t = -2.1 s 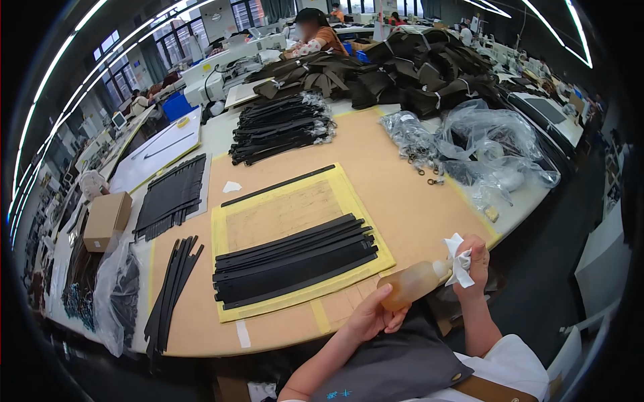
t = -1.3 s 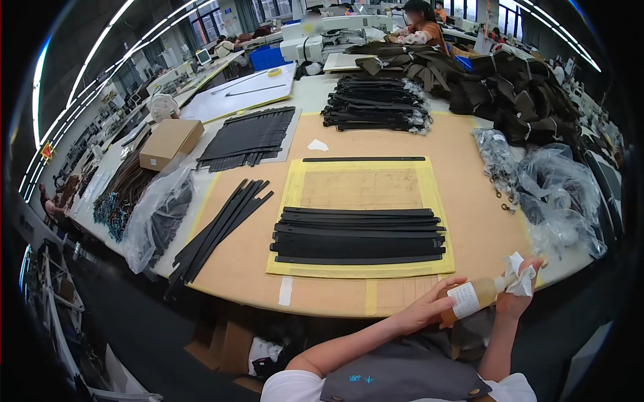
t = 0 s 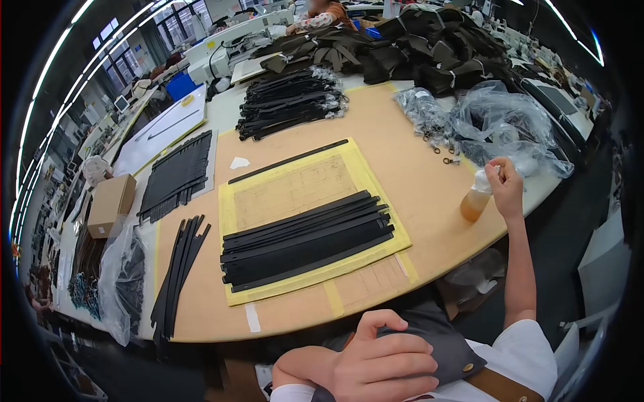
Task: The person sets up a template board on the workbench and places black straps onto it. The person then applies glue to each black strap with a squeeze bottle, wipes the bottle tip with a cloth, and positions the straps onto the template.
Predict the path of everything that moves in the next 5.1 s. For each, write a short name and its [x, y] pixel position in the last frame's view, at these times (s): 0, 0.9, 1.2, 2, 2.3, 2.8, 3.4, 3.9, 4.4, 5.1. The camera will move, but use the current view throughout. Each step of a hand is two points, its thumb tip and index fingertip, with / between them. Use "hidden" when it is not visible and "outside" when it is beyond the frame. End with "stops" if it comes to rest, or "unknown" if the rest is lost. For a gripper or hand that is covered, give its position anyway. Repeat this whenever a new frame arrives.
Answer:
squeeze bottle of amber glue: [476, 200] [471, 198] [471, 198] [471, 198] [471, 198] [471, 198] [467, 196] [455, 257] [404, 246] [408, 256]
crumpled white cloth: [484, 179] [483, 173] [483, 173] [483, 173] [483, 173] [483, 173] [477, 194] [502, 217] [476, 194] [476, 194]
left hand: [428, 389]/[431, 380] outside/[319, 390] outside [181, 384]/[178, 385] outside [314, 293]/[312, 295] [404, 227]/[401, 224] [473, 261]/[469, 246] [424, 236]/[414, 216] [351, 252]/[384, 235]
right hand: [490, 167]/[492, 170] [497, 174]/[497, 170] [382, 391]/[416, 365] [284, 363]/[327, 371] outside [479, 216]/[473, 229] [486, 156]/[484, 176] [521, 163]/[516, 188] [455, 240]/[455, 202] [420, 286]/[435, 227]

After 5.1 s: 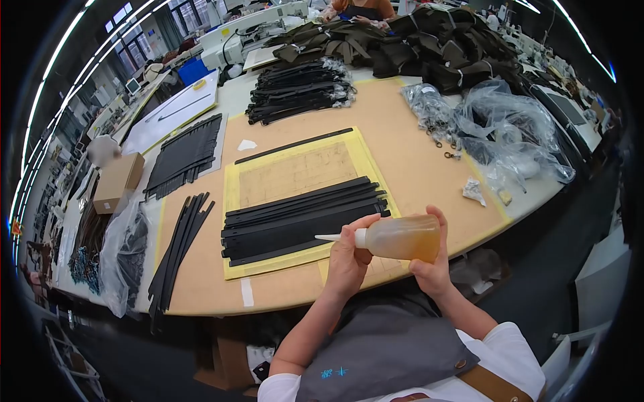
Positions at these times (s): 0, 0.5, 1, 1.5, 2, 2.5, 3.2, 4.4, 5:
squeeze bottle of amber glue: [401, 238] [426, 214] [460, 189] [449, 194] [447, 205] [451, 205] [466, 206] [447, 219] [430, 226]
black strap with slot: [306, 245] [306, 245] [306, 245] [306, 245] [315, 250] [314, 253] [312, 269] [322, 278] [321, 281]
left hand: [343, 226]/[377, 214] [389, 239]/[393, 217] [320, 213]/[303, 190] [320, 216]/[306, 193] [332, 242]/[330, 232] [332, 237]/[328, 231] [331, 263]/[328, 256] [349, 268]/[347, 259] [348, 267]/[347, 259]
right hand: [408, 264]/[427, 210] [446, 209]/[427, 193] [477, 183]/[459, 171] [464, 188]/[448, 177] [462, 198]/[443, 191] [467, 199]/[447, 190] [478, 203]/[465, 186] [452, 217]/[440, 199] [430, 219]/[421, 209]

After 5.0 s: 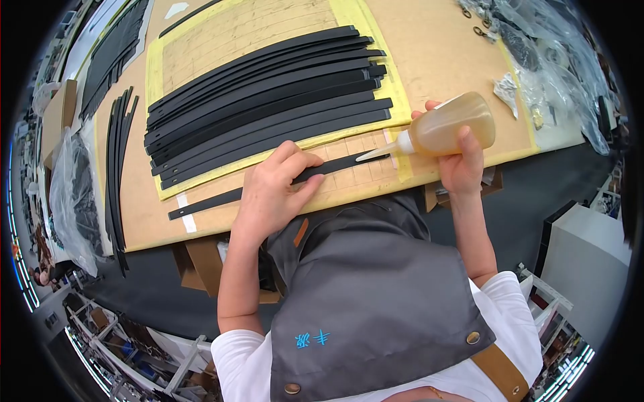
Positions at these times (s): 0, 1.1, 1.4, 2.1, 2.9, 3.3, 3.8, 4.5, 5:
squeeze bottle of amber glue: [450, 127] [442, 124] [439, 121] [438, 122] [451, 120] [441, 120] [459, 123] [475, 124] [477, 126]
left hand: [315, 177]/[313, 164] [315, 177]/[314, 163] [315, 177]/[314, 163] [314, 177]/[313, 164] [328, 174]/[326, 163] [333, 173]/[329, 163] [332, 173]/[329, 162] [325, 176]/[324, 162] [325, 177]/[323, 163]
right hand: [464, 127]/[445, 99] [453, 121]/[444, 98] [448, 116]/[442, 99] [448, 118]/[438, 99] [473, 109]/[442, 97] [452, 111]/[439, 101] [485, 115]/[453, 101] [494, 117]/[472, 101] [499, 118]/[476, 104]

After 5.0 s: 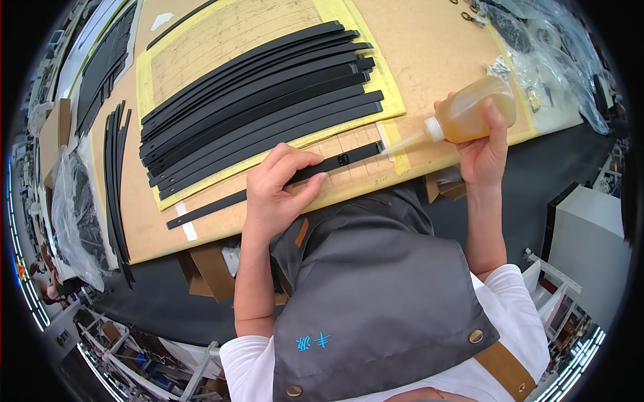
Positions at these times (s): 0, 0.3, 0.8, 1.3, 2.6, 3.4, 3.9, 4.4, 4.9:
squeeze bottle of amber glue: [472, 112] [480, 109] [487, 109] [483, 108] [410, 115] [413, 113] [447, 110] [471, 113] [474, 112]
black strap with slot: [276, 185] [276, 184] [223, 183] [257, 190] [247, 196] [246, 196] [272, 186] [279, 193] [275, 194]
left hand: [319, 176]/[316, 161] [314, 177]/[316, 159] [115, 210]/[107, 182] [171, 213]/[175, 189] [214, 205]/[225, 190] [215, 205]/[224, 190] [247, 221]/[254, 229] [310, 182]/[303, 173] [306, 187]/[300, 172]
right hand: [494, 102]/[469, 89] [507, 100]/[472, 87] [517, 106]/[484, 86] [513, 105]/[480, 85] [418, 107]/[403, 94] [421, 104]/[411, 92] [480, 93]/[438, 86] [505, 104]/[462, 91] [498, 103]/[464, 89]

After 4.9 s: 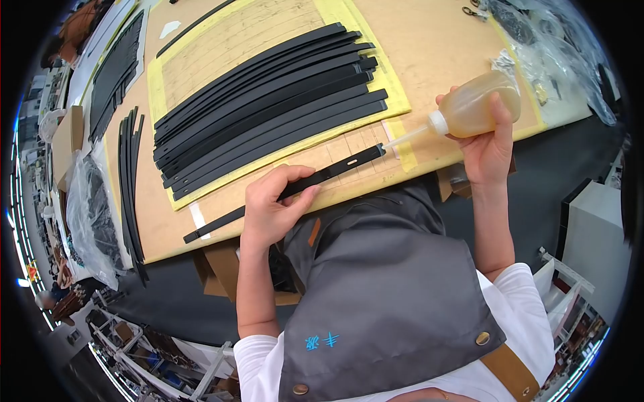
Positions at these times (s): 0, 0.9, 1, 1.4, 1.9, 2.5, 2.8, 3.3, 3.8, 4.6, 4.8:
squeeze bottle of amber glue: [477, 106] [476, 109] [476, 108] [488, 100] [494, 92] [496, 91] [496, 86] [495, 90] [496, 92] [495, 93] [491, 95]
black strap with slot: [285, 193] [284, 194] [284, 194] [252, 182] [231, 10] [235, 2] [228, 5] stops
black strap with slot: [277, 143] [277, 143] [277, 143] [277, 143] [277, 143] [277, 143] [277, 143] [277, 143] [274, 146] [278, 181] [282, 186]
left hand: [314, 186]/[308, 171] [313, 189]/[308, 175] [312, 189]/[307, 175] [264, 181]/[258, 168] outside outside outside [271, 135]/[263, 133] [290, 159]/[282, 143] [285, 190]/[280, 172] [291, 193]/[287, 177]
right hand: [499, 95]/[466, 83] [498, 101]/[470, 85] [497, 100]/[471, 85] [516, 93]/[484, 76] [524, 91]/[498, 70] [522, 92]/[498, 69] [521, 88]/[494, 64] [518, 91]/[491, 68] [525, 91]/[495, 69] [523, 92]/[492, 71] [519, 94]/[484, 73]

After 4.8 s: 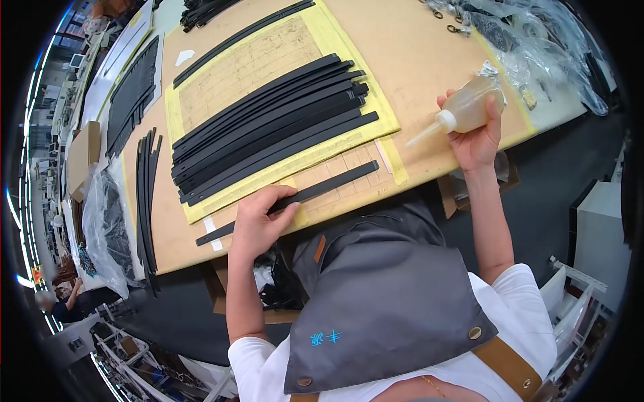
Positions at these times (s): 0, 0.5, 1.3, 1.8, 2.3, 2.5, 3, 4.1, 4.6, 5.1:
squeeze bottle of amber glue: [471, 106] [429, 119] [417, 120] [419, 120] [422, 121] [447, 114] [452, 114] [469, 114] [471, 112] [467, 104]
black strap with slot: [288, 201] [289, 197] [287, 198] [287, 198] [288, 197] [289, 198] [290, 198] [207, 149] [257, 197] [269, 205]
left hand: [295, 206]/[292, 192] [305, 196]/[301, 185] [305, 197]/[301, 187] [305, 196]/[302, 187] [315, 192]/[313, 181] [329, 186]/[327, 173] [324, 189]/[320, 176] [206, 163]/[201, 149] [210, 208]/[190, 194] [231, 226]/[210, 219]
right hand: [496, 100]/[464, 86] [440, 108]/[418, 100] [422, 111]/[409, 102] [425, 111]/[411, 102] [433, 108]/[414, 101] [467, 99]/[437, 96] [465, 102]/[443, 95] [496, 105]/[462, 98] [497, 104]/[466, 96] [496, 95]/[464, 89]

